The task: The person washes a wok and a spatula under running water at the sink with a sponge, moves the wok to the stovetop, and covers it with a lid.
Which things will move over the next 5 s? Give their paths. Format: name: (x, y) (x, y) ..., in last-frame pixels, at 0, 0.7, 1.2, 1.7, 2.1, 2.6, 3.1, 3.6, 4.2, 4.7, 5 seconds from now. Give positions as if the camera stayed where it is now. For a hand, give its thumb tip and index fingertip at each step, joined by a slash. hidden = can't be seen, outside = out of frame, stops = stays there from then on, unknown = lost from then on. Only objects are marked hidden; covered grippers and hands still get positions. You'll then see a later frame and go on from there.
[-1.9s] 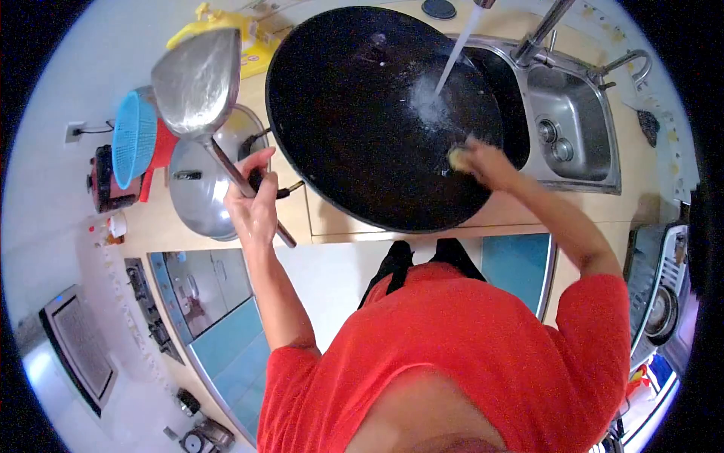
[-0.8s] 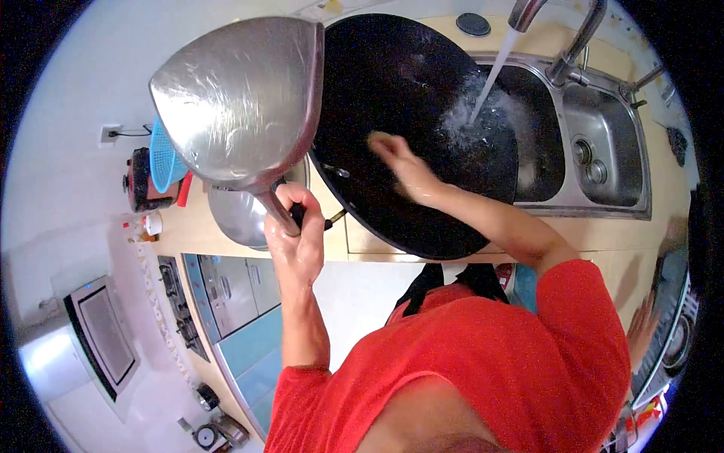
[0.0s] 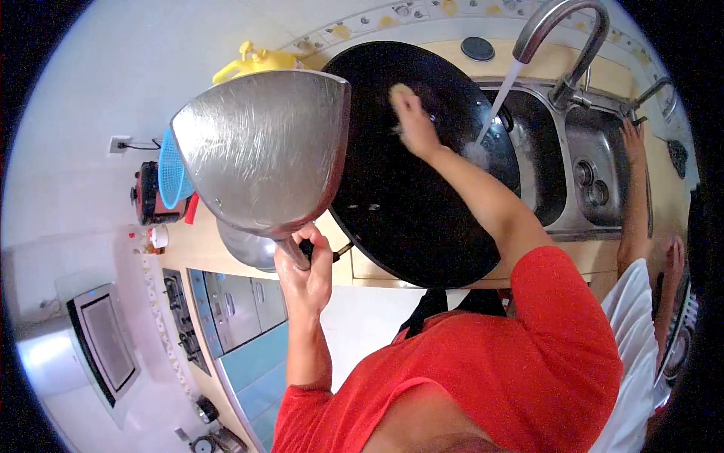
large black wok: (416, 164) (417, 165) (418, 170) (417, 173) (416, 188) (414, 183) (420, 168) (428, 171) (424, 166) (420, 168) (419, 160)
metal spatula: (275, 215) (284, 223) (287, 210) (285, 224) (291, 198) (300, 194) (288, 220) (274, 214) (281, 219) (287, 221) (285, 227)
yellowish sponge: (399, 94) (373, 147) (352, 192) (459, 143) (397, 227) (475, 215) (443, 87) (363, 173) (381, 111) (501, 137) (366, 79)
right hand: (400, 116)/(396, 95) (353, 107)/(351, 100) (377, 195)/(362, 184) (468, 159)/(458, 140) (409, 229)/(405, 225) (477, 228)/(464, 224) (452, 101)/(437, 89) (386, 185)/(374, 171) (393, 134)/(385, 118) (481, 135)/(485, 124) (371, 81)/(372, 87)

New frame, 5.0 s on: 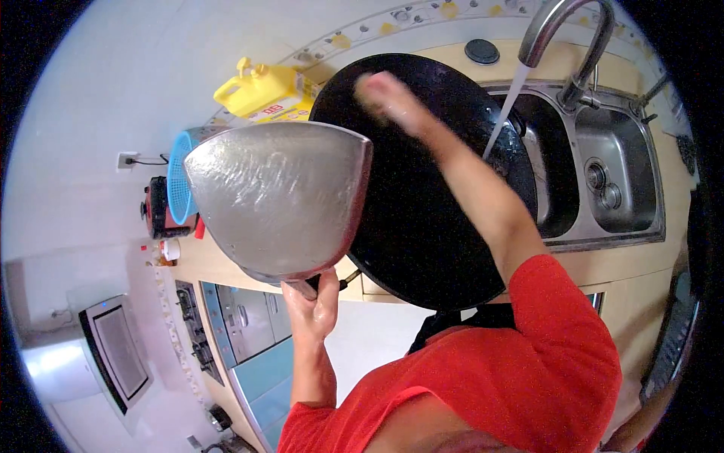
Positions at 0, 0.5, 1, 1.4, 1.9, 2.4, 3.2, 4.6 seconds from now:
large black wok: (423, 181) (434, 184) (435, 183) (437, 180) (434, 184) (436, 184) (431, 181) (454, 190)
metal spatula: (287, 255) (295, 242) (297, 244) (298, 221) (294, 215) (286, 209) (300, 215) (336, 226)
yellowish sponge: (368, 93) (383, 89) (397, 86) (475, 257) (381, 239) (520, 196) (471, 135) (490, 169)
left hand: (330, 269)/(320, 271) (331, 272)/(325, 268) (326, 266)/(318, 261) (324, 260)/(315, 255) (324, 258)/(316, 253) (328, 257)/(315, 248) (327, 256)/(318, 248) (345, 265)/(331, 247)
right hand: (372, 95)/(374, 101) (348, 162)/(342, 156) (399, 82)/(400, 85) (457, 255)/(448, 252) (383, 241)/(375, 229) (526, 215)/(516, 210) (479, 149)/(468, 132) (485, 148)/(494, 154)

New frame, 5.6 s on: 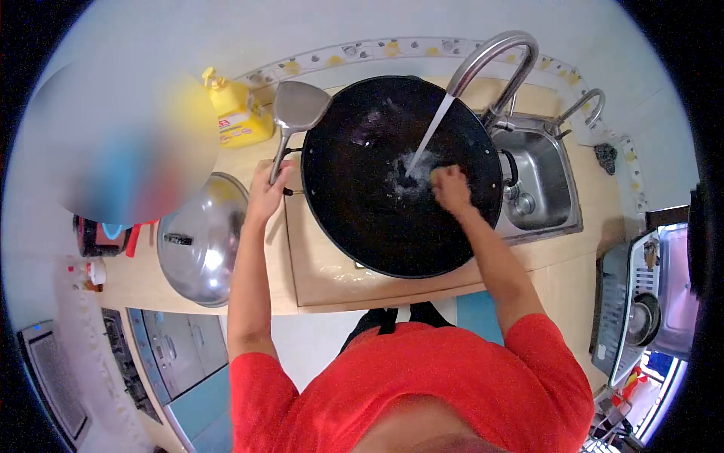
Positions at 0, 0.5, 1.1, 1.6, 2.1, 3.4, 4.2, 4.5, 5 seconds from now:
metal spatula: (284, 138) (363, 176) (406, 202) (372, 195) (370, 195) (439, 143) (428, 161) (428, 165) (407, 194)
yellowish sponge: (439, 178) (436, 157) (442, 174) (435, 159) (405, 158) (432, 192) (409, 121) (405, 129) (451, 156)
left hand: (284, 172)/(287, 165) (358, 212)/(350, 215) (400, 220)/(389, 213) (371, 199)/(367, 193) (377, 195)/(373, 192) (436, 120)/(437, 122) (435, 188)/(434, 198) (429, 193)/(435, 217) (407, 228)/(410, 244)
right hand: (443, 180)/(443, 174) (439, 158)/(438, 152) (439, 153)/(436, 159) (434, 155)/(437, 149) (401, 167)/(399, 162) (432, 191)/(433, 190) (417, 101)/(411, 106) (422, 106)/(416, 112) (453, 139)/(452, 136)

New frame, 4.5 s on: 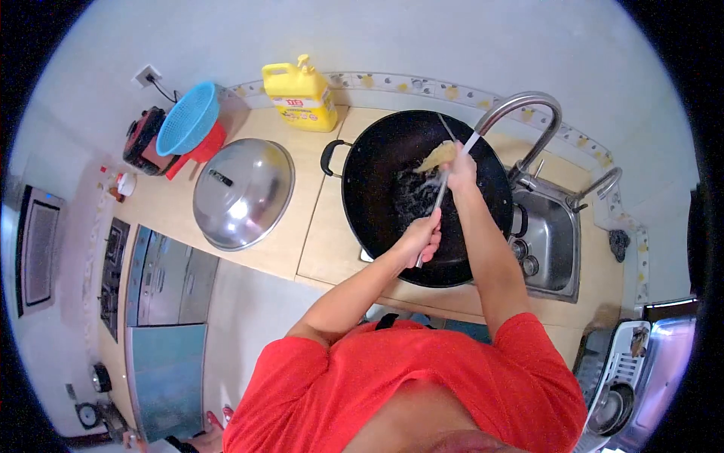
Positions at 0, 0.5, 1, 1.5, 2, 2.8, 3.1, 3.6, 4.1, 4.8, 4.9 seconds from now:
large black wok: (428, 198) (428, 198) (428, 198) (428, 198) (424, 196) (406, 192) (389, 186) (389, 183) (390, 185) (383, 193) (385, 192)
metal spatula: (443, 183) (420, 200) (376, 194) (329, 109) (333, 105) (330, 108) (339, 95) (338, 98) (327, 99) (316, 120) (316, 117)
yellowish sponge: (438, 156) (469, 191) (458, 188) (440, 210) (485, 173) (422, 261) (439, 214) (363, 167) (383, 175) (370, 201) (339, 206)
left hand: (438, 206)/(437, 228) (411, 227)/(409, 242) (358, 245)/(358, 243) (330, 176)/(333, 174) (334, 158)/(333, 144) (305, 182)/(317, 160) (299, 187)/(312, 167) (299, 189)/(314, 176) (302, 195)/(309, 188) stops
right hand: (456, 142)/(450, 146) (473, 175)/(475, 175) (462, 169)/(469, 170) (441, 216)/(447, 211) (487, 168)/(490, 168) (425, 266)/(430, 261) (444, 222)/(446, 215) (370, 176)/(372, 167) (383, 193)/(388, 176) (372, 217)/(369, 205) (351, 225)/(346, 216)

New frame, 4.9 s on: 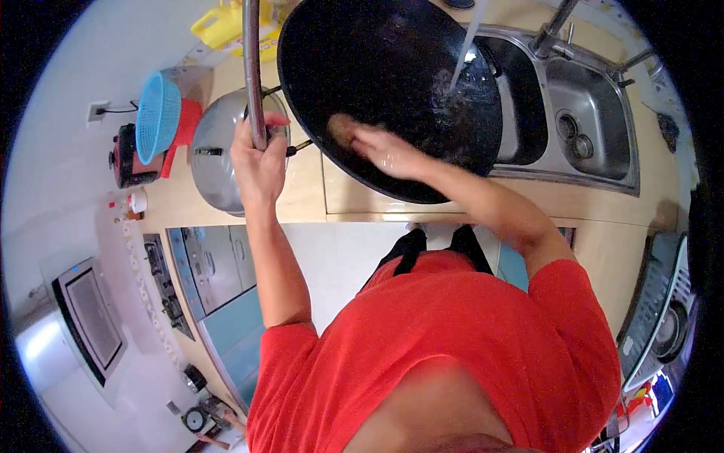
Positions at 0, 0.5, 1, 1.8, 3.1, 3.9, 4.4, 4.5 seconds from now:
large black wok: (390, 93) (395, 86) (381, 91) (393, 85) (401, 84) (403, 85) stops
metal spatula: (251, 45) (266, 17) (253, 69) (284, 10) (288, 24) (286, 29) (295, 17) (304, 17)
yellowish sponge: (340, 128) (328, 106) (466, 25) (323, 2) (326, 49) (435, 95) (381, 84) (406, 70)
left hand: (278, 139)/(281, 125) (277, 143)/(278, 138) (269, 169)/(267, 164) (263, 127)/(256, 121) (278, 113)/(278, 108) stops
right hand: (364, 146)/(354, 136) (357, 125)/(335, 104) (464, 46)/(470, 23) (338, 0)/outside (337, 59)/(336, 52) (448, 105)/(441, 89) (384, 96)/(380, 81) (403, 82)/(404, 69)

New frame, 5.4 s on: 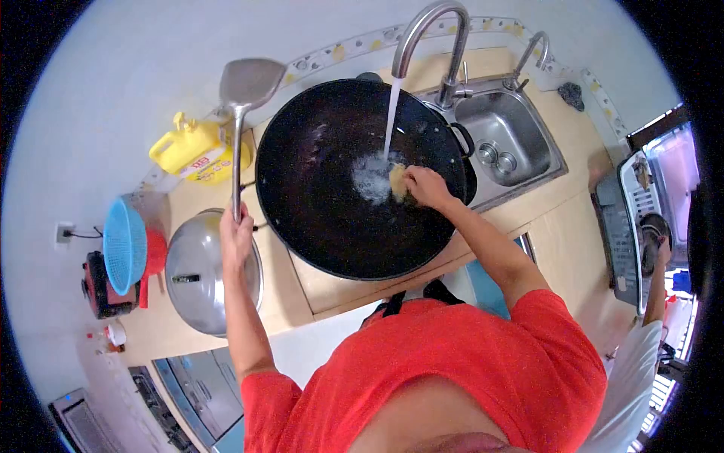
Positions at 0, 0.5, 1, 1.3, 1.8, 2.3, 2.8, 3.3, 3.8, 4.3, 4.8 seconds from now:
large black wok: (361, 179) (379, 169) stops
metal spatula: (238, 136) (267, 114) (303, 191) (337, 198) (356, 190) (345, 180) (344, 178) (328, 174) (347, 147) (332, 96) (327, 111)
yellowish sponge: (398, 181) (400, 172) (391, 174) (370, 137) (417, 144) (395, 135) (364, 159) (393, 180) (338, 130) (335, 129) (361, 138)
left hand: (247, 218)/(246, 214) (268, 183)/(270, 179) (314, 256)/(311, 264) (346, 267)/(337, 270) (346, 237)/(332, 237) (321, 199)/(319, 193) (327, 198)/(323, 191) (312, 212)/(306, 205) (364, 206)/(347, 191) (367, 148)/(381, 161) (316, 104)/(335, 107)
right hand: (407, 180)/(410, 177) (403, 187)/(401, 170) (381, 167)/(379, 160) (370, 146)/(369, 133) (418, 122)/(414, 127) (394, 139)/(396, 134) (375, 164)/(368, 161) (395, 177)/(395, 175) (349, 106)/(334, 111) (331, 111)/(334, 114) (365, 145)/(369, 134)

